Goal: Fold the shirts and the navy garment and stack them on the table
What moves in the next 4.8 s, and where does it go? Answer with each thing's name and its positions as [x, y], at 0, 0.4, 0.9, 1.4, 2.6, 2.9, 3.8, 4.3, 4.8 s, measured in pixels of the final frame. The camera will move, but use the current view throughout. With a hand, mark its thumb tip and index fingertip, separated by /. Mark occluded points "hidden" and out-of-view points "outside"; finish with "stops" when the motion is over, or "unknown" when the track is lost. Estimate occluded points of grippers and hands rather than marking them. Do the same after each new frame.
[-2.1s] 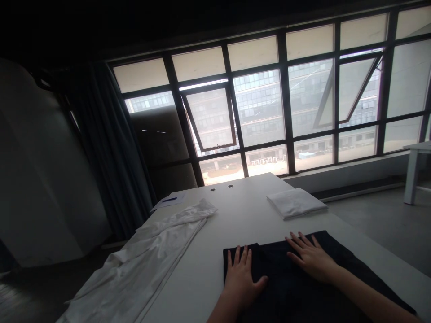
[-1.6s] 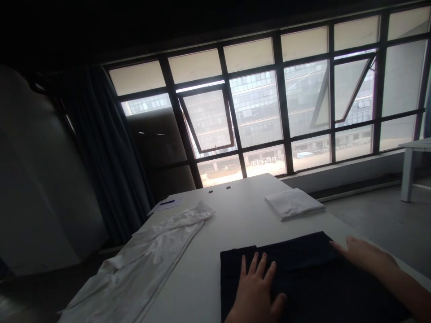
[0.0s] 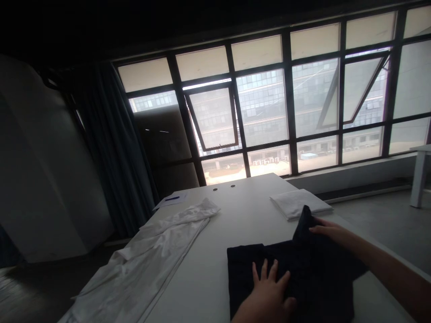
navy garment: [296, 269] [263, 276] [266, 274] [264, 281] [267, 284] [265, 283] [268, 278] [266, 278] [261, 269]
left hand: [299, 299]/[291, 270] [236, 237]/[240, 247] [238, 246]/[238, 250] [232, 248]/[232, 252] [230, 246]/[231, 250] [231, 244]/[231, 248] [239, 252]/[242, 245] [235, 252]/[240, 248] [261, 269]/[254, 247]
right hand: [310, 227]/[305, 223] [254, 267]/[248, 254] [239, 285]/[237, 265] [267, 238]/[268, 241] [273, 239]/[277, 245] [262, 245]/[263, 242] [237, 317]/[236, 308] outside [248, 319]/[241, 314]

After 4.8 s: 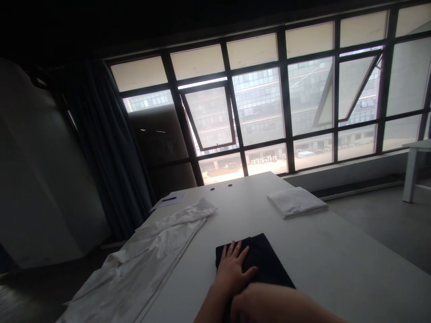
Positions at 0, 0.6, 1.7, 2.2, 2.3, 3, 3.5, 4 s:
navy garment: [255, 269] [245, 267] [247, 272] [246, 272] [246, 272] [246, 279] [249, 280] [246, 271]
left hand: [256, 268]/[249, 247] [263, 285]/[261, 264] [253, 317]/[250, 274] [258, 314]/[248, 264] [255, 316]/[246, 264] [254, 319]/[251, 272] outside/[243, 270] [248, 302]/[246, 283]
right hand: [241, 320]/[234, 316] [289, 294]/[273, 274] [267, 285]/[257, 257] [267, 311]/[248, 275] [265, 321]/[249, 276] [260, 300]/[249, 264] [258, 317]/[241, 299] [264, 311]/[259, 310]

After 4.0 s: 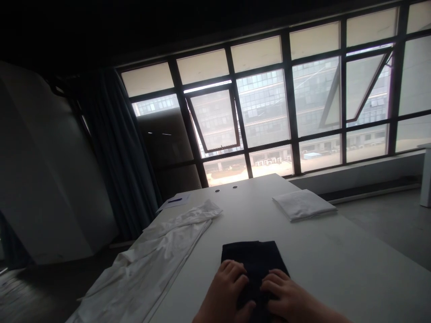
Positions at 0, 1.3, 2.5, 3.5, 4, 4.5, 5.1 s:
navy garment: [253, 273] [260, 259] [296, 188] [298, 197] [297, 201] [297, 211] [296, 199]
folded white shirt: [304, 205] [304, 205] [304, 205] [291, 210] [292, 215] [295, 230] [304, 229]
left hand: [256, 305]/[253, 285] [258, 298]/[261, 282] [246, 285]/[252, 274] [247, 286]/[253, 276] [247, 286]/[253, 277] stops
right hand: [273, 314]/[268, 313] [276, 284]/[260, 277] [305, 206]/[302, 205] [300, 217]/[295, 208] [300, 222]/[293, 216] [306, 222]/[303, 216] [295, 182]/[292, 180]

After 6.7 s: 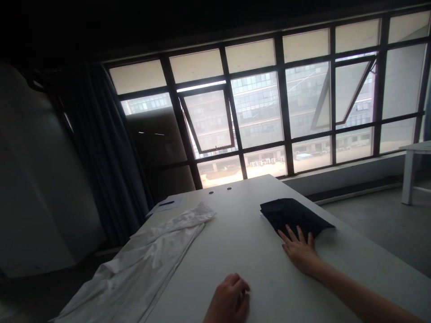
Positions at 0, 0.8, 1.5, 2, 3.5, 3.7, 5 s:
navy garment: [296, 218] [297, 211] [297, 205] stops
white collared shirt: [143, 266] [143, 266] [143, 266] [129, 282] [173, 297] [191, 288] [251, 281]
left hand: [243, 301]/[250, 294] [243, 302]/[250, 295] [219, 275]/[221, 270] [142, 272]/[140, 277] outside/[253, 314] outside/[237, 289] [227, 322]/[221, 314]

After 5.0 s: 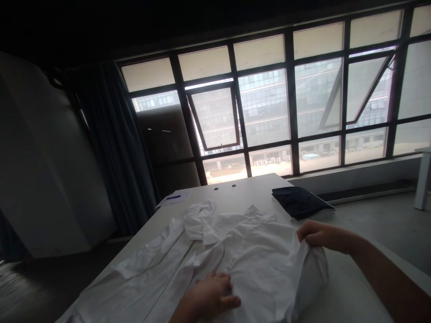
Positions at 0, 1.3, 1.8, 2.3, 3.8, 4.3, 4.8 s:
white collared shirt: [256, 265] [255, 272] [286, 280] [277, 278] [266, 272] [270, 262] [252, 272]
left hand: [233, 298]/[228, 292] [210, 291]/[207, 262] outside/[238, 278] [205, 263]/[206, 258] [210, 275]/[208, 253] [244, 320]/[250, 307] [224, 256]/[226, 248]
right hand: [308, 244]/[300, 244] [284, 294]/[283, 285] [261, 262]/[269, 266] [260, 236]/[259, 235] [270, 322]/[259, 298] [237, 261]/[237, 256] unknown

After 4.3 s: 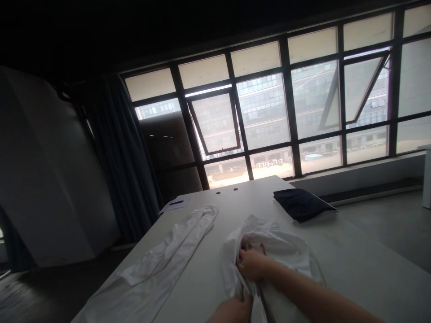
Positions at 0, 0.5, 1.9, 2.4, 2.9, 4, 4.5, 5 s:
white collared shirt: [269, 265] [253, 276] [247, 271] [249, 275] [277, 267] [272, 278] [271, 277] [266, 277]
left hand: outside/[252, 310] [225, 260]/[227, 252] [217, 274]/[207, 272] [212, 276]/[205, 269] [241, 290]/[235, 265] [208, 258]/[205, 259] [202, 251]/[201, 258] [190, 268]/[195, 261]

